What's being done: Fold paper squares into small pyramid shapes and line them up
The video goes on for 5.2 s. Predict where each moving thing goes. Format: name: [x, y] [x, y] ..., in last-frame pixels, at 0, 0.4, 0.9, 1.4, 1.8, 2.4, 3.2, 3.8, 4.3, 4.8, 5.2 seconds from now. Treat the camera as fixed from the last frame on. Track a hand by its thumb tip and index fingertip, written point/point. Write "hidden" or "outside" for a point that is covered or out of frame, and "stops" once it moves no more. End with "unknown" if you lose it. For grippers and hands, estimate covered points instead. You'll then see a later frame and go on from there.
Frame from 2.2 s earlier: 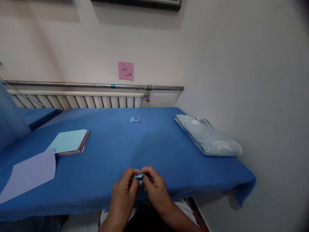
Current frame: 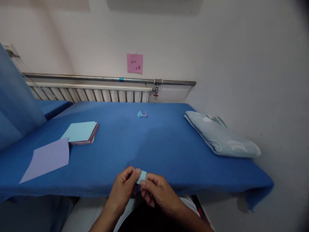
left hand: [141, 168]/[138, 182] [145, 173]/[142, 185] [143, 167]/[135, 175] [134, 171]/[139, 170] [134, 178]/[142, 173] [135, 176]/[140, 173] [136, 173]/[137, 174] [136, 170]/[136, 173] [136, 168]/[135, 171] [136, 168]/[135, 171] [136, 168]/[132, 170]
right hand: [141, 179]/[142, 189] [146, 172]/[149, 181] [146, 179]/[138, 177] [144, 181]/[139, 179] [143, 180]/[139, 174] [142, 177]/[139, 175] [143, 172]/[143, 174] [145, 171]/[144, 174] [146, 168]/[145, 171] stops

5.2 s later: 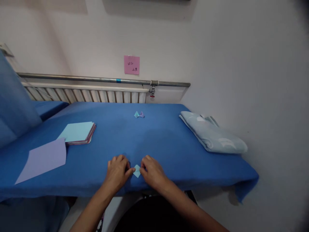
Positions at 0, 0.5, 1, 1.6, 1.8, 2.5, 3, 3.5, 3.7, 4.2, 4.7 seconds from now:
light blue folded paper square: [137, 171] [138, 171] [137, 170] [137, 171] [138, 168] [139, 172] [138, 167] [140, 164] [140, 166] [140, 171] [140, 169]
left hand: [133, 166]/[129, 168] [132, 175]/[141, 170] [124, 181]/[135, 170] [126, 177]/[134, 169] [130, 179]/[139, 170] [134, 167]/[141, 167] [136, 168]/[135, 165] [139, 165]/[138, 162] [139, 166]/[139, 166] [135, 174]/[141, 172] [136, 172]/[140, 172]
right hand: [143, 166]/[142, 169] [142, 166]/[142, 169] [143, 167]/[142, 169] [143, 166]/[142, 169] [143, 167]/[142, 169] [147, 170]/[145, 167] [144, 168]/[145, 163] [143, 169]/[143, 167] [146, 166]/[144, 168] [145, 176]/[140, 174] [144, 174]/[142, 175]

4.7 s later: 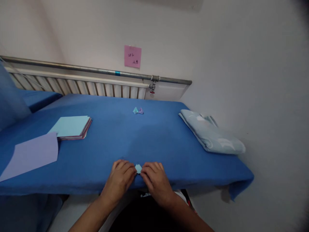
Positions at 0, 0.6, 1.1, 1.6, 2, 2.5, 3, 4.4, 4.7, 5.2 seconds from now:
light blue folded paper square: [138, 168] [138, 168] [138, 168] [138, 167] [138, 167] [139, 168] [137, 169] [138, 165] [139, 168] [135, 175]
left hand: [134, 171]/[138, 171] [134, 166]/[134, 170] [134, 166]/[133, 169] [135, 165]/[131, 168] [134, 178]/[141, 169] [135, 181]/[142, 169] [126, 183]/[132, 169] [131, 182]/[139, 169] [129, 184]/[138, 171] [128, 185]/[134, 179]
right hand: [142, 173]/[140, 174] [142, 166]/[142, 170] [143, 166]/[143, 170] [142, 167]/[144, 169] [143, 167]/[144, 170] [144, 168]/[145, 169] [142, 169]/[144, 170] [144, 168]/[146, 168] [141, 171]/[139, 168] [140, 179]/[138, 180]

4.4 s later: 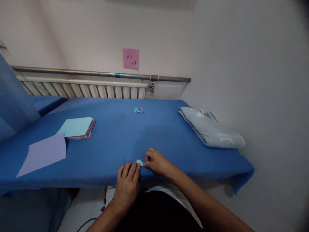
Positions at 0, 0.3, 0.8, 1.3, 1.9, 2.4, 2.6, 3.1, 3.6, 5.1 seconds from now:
light blue folded paper square: [140, 163] [140, 166] [136, 173] [135, 170] [135, 172] [135, 171] [136, 167] [136, 167] [135, 167] [137, 168]
left hand: [133, 179]/[140, 167] [132, 181]/[140, 168] [131, 181]/[136, 176] [135, 170]/[133, 168] [131, 172]/[134, 172] [131, 169]/[133, 171] [131, 164]/[133, 167] [129, 165]/[131, 167] [127, 168]/[134, 166] [127, 167]/[134, 167]
right hand: [145, 166]/[147, 166] [143, 168]/[141, 166] [141, 176]/[139, 177] [142, 174]/[137, 176] [139, 173]/[135, 169] [139, 171]/[135, 172] [142, 166]/[137, 166] [145, 164]/[141, 166] [144, 164]/[141, 167] [142, 163]/[138, 167]

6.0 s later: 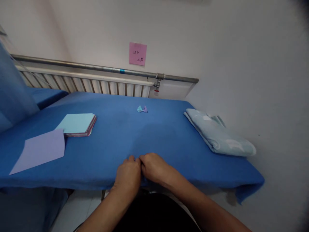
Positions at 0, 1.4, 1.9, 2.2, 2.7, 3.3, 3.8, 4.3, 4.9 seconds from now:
left hand: [134, 165]/[138, 164] [134, 164]/[134, 167] [134, 164]/[134, 167] [134, 164]/[135, 165] [135, 163]/[135, 166] [134, 165]/[134, 164] [135, 164]/[139, 161] [137, 163]/[139, 161] [136, 174]/[142, 169]
right hand: [142, 163]/[140, 168] [145, 163]/[141, 165] [146, 162]/[141, 165] [145, 161]/[142, 166] [148, 163]/[143, 166] [144, 165]/[142, 166] [144, 161]/[143, 166] [144, 160]/[142, 164] [152, 173]/[146, 174]

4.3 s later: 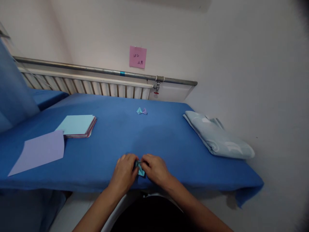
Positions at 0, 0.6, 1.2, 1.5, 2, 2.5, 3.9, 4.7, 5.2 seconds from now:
left hand: [136, 165]/[138, 163] [135, 176]/[141, 171] [139, 175]/[138, 179] [132, 173]/[137, 172] [137, 169]/[146, 168] [137, 166]/[140, 167] [138, 162]/[139, 161] [130, 166]/[134, 165] [134, 172]/[139, 171]
right hand: [143, 162]/[141, 166] [151, 176]/[144, 176] [147, 174]/[146, 177] [145, 179]/[144, 174] [150, 183]/[148, 172] [154, 180]/[152, 171] [159, 173]/[157, 171] [157, 169]/[151, 169] [152, 182]/[150, 182]

